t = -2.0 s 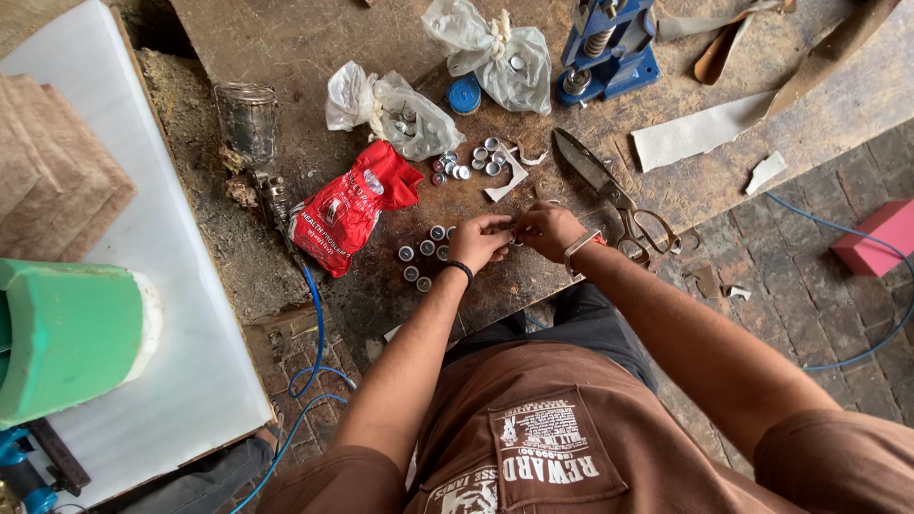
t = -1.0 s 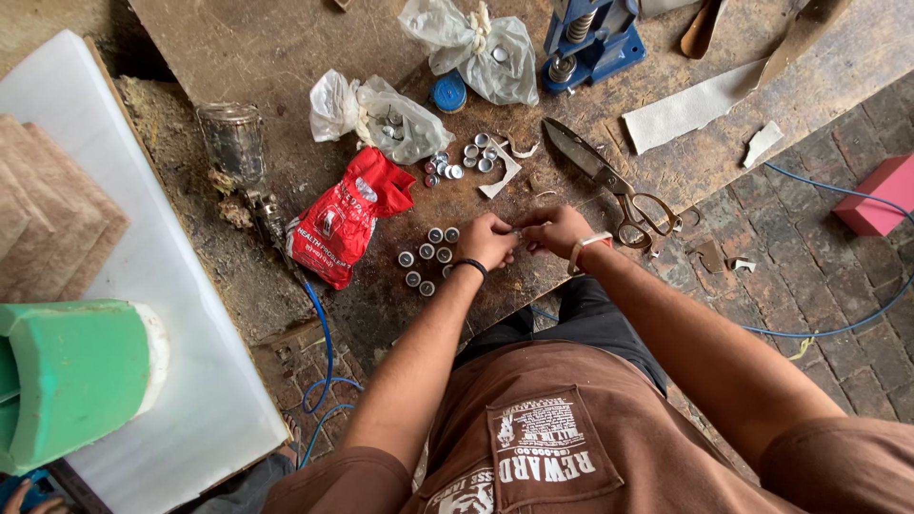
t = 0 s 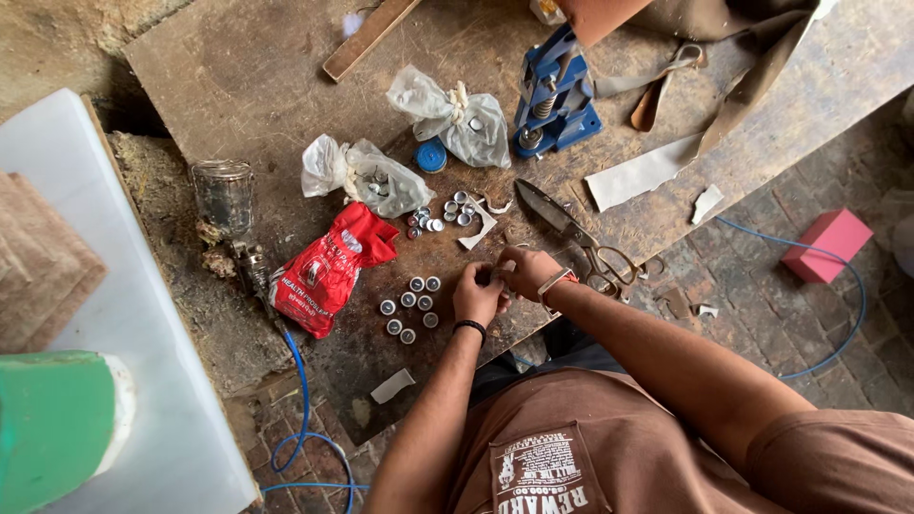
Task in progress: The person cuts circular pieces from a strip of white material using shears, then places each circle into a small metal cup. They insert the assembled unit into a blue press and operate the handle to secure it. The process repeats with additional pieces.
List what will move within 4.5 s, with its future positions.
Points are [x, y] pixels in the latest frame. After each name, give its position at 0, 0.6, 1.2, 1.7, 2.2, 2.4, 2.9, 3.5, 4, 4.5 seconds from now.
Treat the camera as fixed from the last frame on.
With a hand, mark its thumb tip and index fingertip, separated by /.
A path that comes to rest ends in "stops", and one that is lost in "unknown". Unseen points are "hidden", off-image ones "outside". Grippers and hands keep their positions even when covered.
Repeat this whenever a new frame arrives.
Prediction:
small metal die cup: [498, 281] [480, 233] [494, 236] [492, 235] [494, 234] [493, 229] [504, 242] [563, 223] [536, 191] [536, 185]
fabric-covered button: [494, 274] [473, 230] [490, 230] [489, 230] [491, 229] [492, 227] [503, 239] [563, 222] [535, 188] [535, 181]
left hand: [501, 276]/[493, 273] [475, 230]/[471, 232] [493, 232]/[491, 229] [493, 233]/[490, 231] [494, 234]/[489, 235] [464, 233]/[461, 230] [424, 217]/[418, 216] [519, 131]/[512, 135] [531, 200]/[534, 189] [524, 184]/[533, 185]
right hand: [500, 274]/[503, 262] [476, 231]/[469, 224] [499, 237]/[491, 230] [496, 235]/[492, 226] [499, 234]/[491, 224] [502, 234]/[485, 225] [506, 241]/[491, 236] [569, 224]/[551, 216] [545, 189]/[532, 182] [545, 181]/[527, 173]

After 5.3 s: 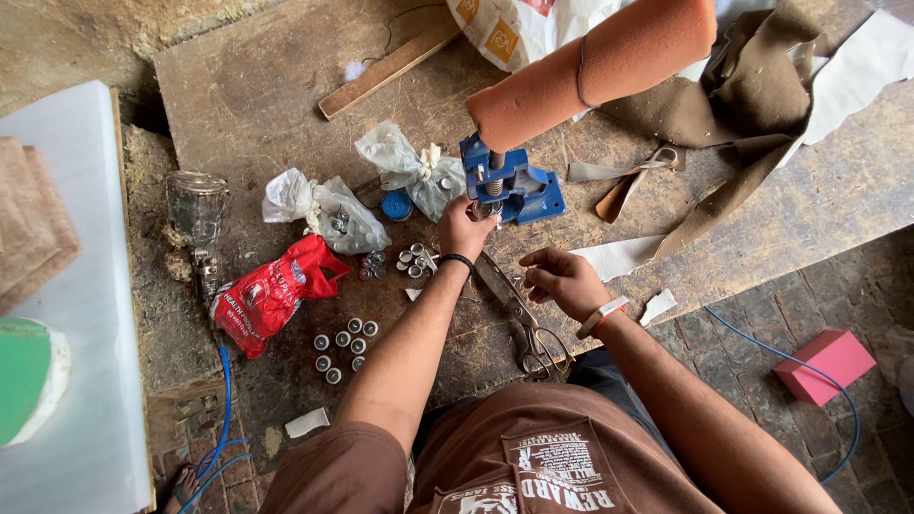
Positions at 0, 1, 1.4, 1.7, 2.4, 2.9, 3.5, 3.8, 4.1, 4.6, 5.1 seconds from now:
orange padded press handle: [590, 70] [596, 107] [595, 109] [579, 134] [593, 111] [569, 65] stops
small metal die cup: [487, 210] [485, 207] [482, 202] [481, 199] [480, 198] [481, 199] [454, 290] [438, 292] [435, 295] stops
fabric-covered button: hidden hidden hidden hidden hidden hidden [451, 288] [433, 290] [431, 292] [430, 297] [420, 296]
left hand: [500, 215]/[481, 205] [502, 215]/[486, 198] [498, 218]/[483, 199] [497, 215]/[483, 196] [497, 212]/[479, 191] [496, 200]/[481, 192] [446, 284]/[472, 292] [432, 290]/[450, 293] [427, 293]/[436, 291] [435, 299]/[437, 293] [439, 297]/[430, 281]
right hand: [530, 271]/[521, 264] [563, 85]/[597, 102] [588, 92]/[598, 108] [573, 111]/[579, 118] [583, 74]/[595, 95] [569, 206]/[563, 194] [468, 301]/[462, 277] [449, 304]/[447, 290] [436, 300]/[434, 281] [445, 285]/[443, 277] [439, 286]/[436, 281]

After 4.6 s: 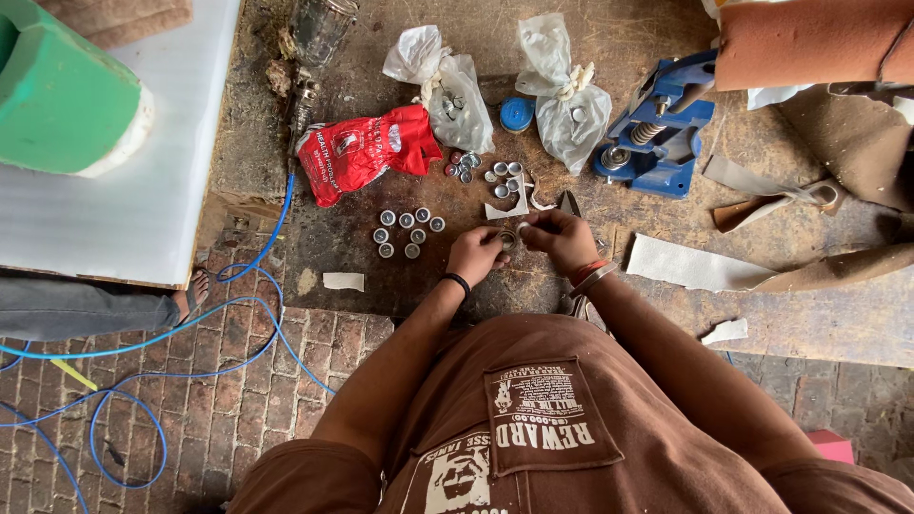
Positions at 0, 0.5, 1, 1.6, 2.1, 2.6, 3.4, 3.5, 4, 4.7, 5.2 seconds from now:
large metal shears: [574, 228] [574, 228] [574, 228] [588, 292] [645, 387] [651, 350] [662, 332] [663, 332] [651, 313] [587, 249] [582, 250]
long white and brown fabric strip: [764, 278] [764, 278] [764, 278] [764, 278] [763, 307] [762, 300] [758, 278] [758, 276] [803, 258] stops
fabric-covered button: [508, 237] [505, 232] [417, 202] stops
small white fabric piece with brown reverse: hidden hidden hidden hidden hidden hidden hidden hidden [593, 248] [547, 181] [526, 167]
left hand: [502, 239]/[505, 234] [513, 240]/[511, 220] [418, 205]/[415, 196] [480, 212]/[482, 202] [609, 273]/[588, 283] [612, 278]/[605, 268] [611, 277]/[617, 268] [609, 277]/[616, 265] [590, 253]/[589, 248] [548, 194]/[538, 168] [522, 175]/[498, 144]
right hand: [525, 231]/[525, 223] [520, 230]/[518, 223] [608, 325]/[613, 319] [566, 340]/[587, 307] [610, 418]/[603, 432] [618, 372]/[609, 390] [624, 350]/[624, 374] [626, 350]/[630, 380] [629, 345]/[624, 360] [571, 300]/[573, 301] [572, 300]/[588, 314]

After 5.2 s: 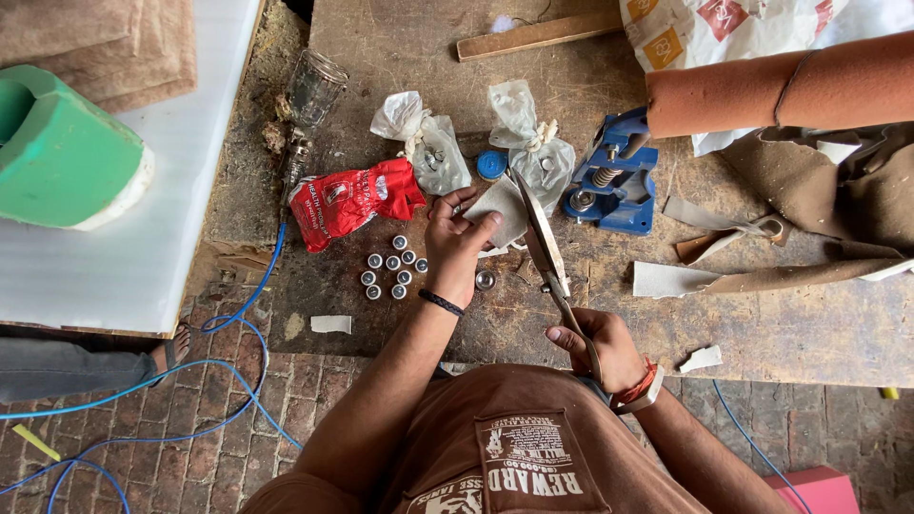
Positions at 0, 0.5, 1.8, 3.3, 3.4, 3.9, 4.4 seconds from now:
large metal shears: [554, 283] [552, 286] [565, 293] stops
left hand: [496, 218]/[474, 192] [501, 214]/[481, 188] [510, 224]/[487, 189] [511, 209]/[488, 178] [518, 211]/[495, 183] [520, 220]/[502, 187] [517, 211]/[495, 182]
right hand: [550, 332]/[567, 346] [549, 339]/[563, 350] [559, 345]/[571, 355] [564, 343]/[575, 352] [565, 346]/[572, 349] stops

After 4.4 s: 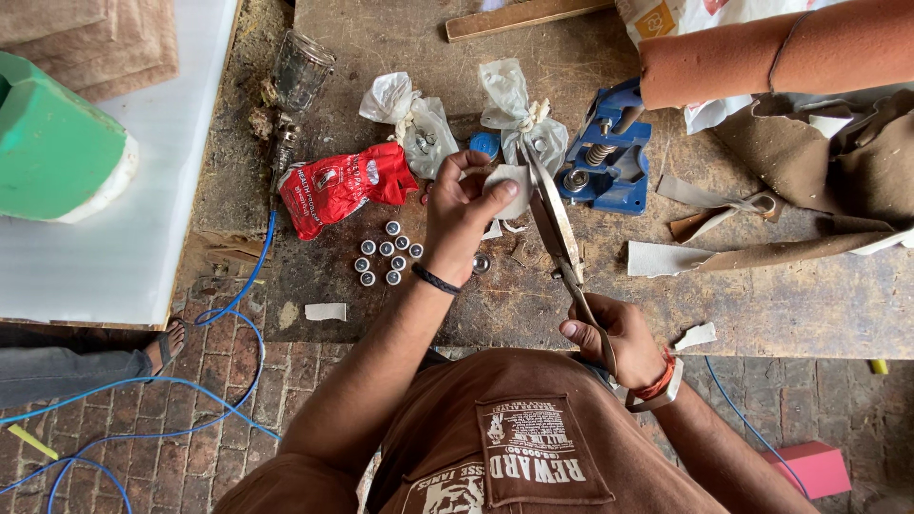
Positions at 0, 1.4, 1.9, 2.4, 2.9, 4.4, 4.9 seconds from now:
large metal shears: [567, 270] [601, 314] [603, 332] [596, 331] [589, 317] [585, 313] [619, 294]
small white fabric piece with brown reverse: [507, 191] [528, 238] [520, 257] [520, 259] [519, 256] [515, 266] [461, 249]
curled brown fabric offcut: hidden [525, 197] [519, 220] [522, 222] [518, 216] [518, 226] [521, 255]
left hand: [510, 187]/[487, 159] [534, 242]/[530, 191] [529, 264]/[537, 212] [527, 263]/[535, 215] [528, 261]/[537, 214] [525, 271]/[536, 229] [466, 254]/[461, 249]
right hand: [562, 328]/[573, 331] [601, 366]/[609, 364] [613, 386]/[626, 377] [601, 380]/[607, 377] [593, 378]/[604, 376] [587, 370]/[587, 368] [609, 334]/[628, 345]

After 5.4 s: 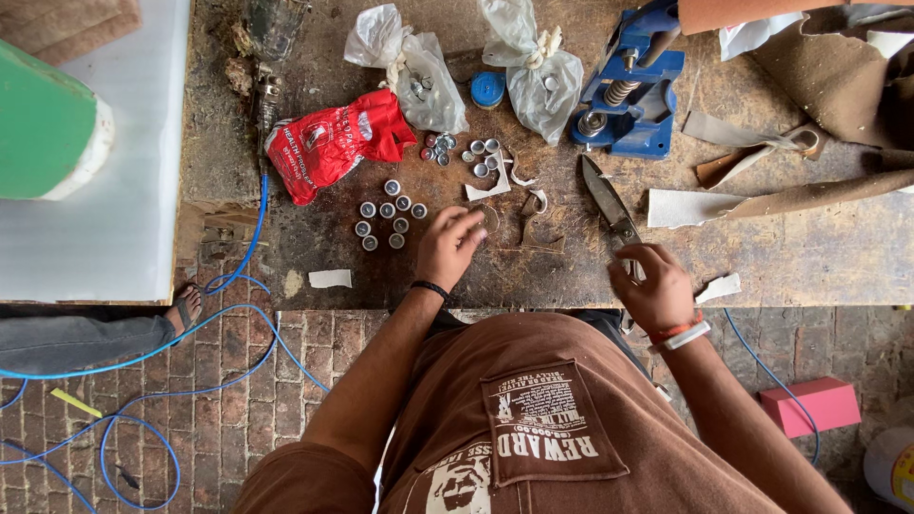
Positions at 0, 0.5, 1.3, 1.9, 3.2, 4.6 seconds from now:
large metal shears: [626, 236] [612, 218] stops
small metal button shell: [491, 163] [496, 165] [491, 223] [496, 224] hidden hidden
right hand: [612, 267]/[618, 254] [500, 174]/[501, 162] [495, 225]/[496, 219] [505, 225]/[506, 218] [497, 228]/[501, 227] [505, 232]/[499, 226]

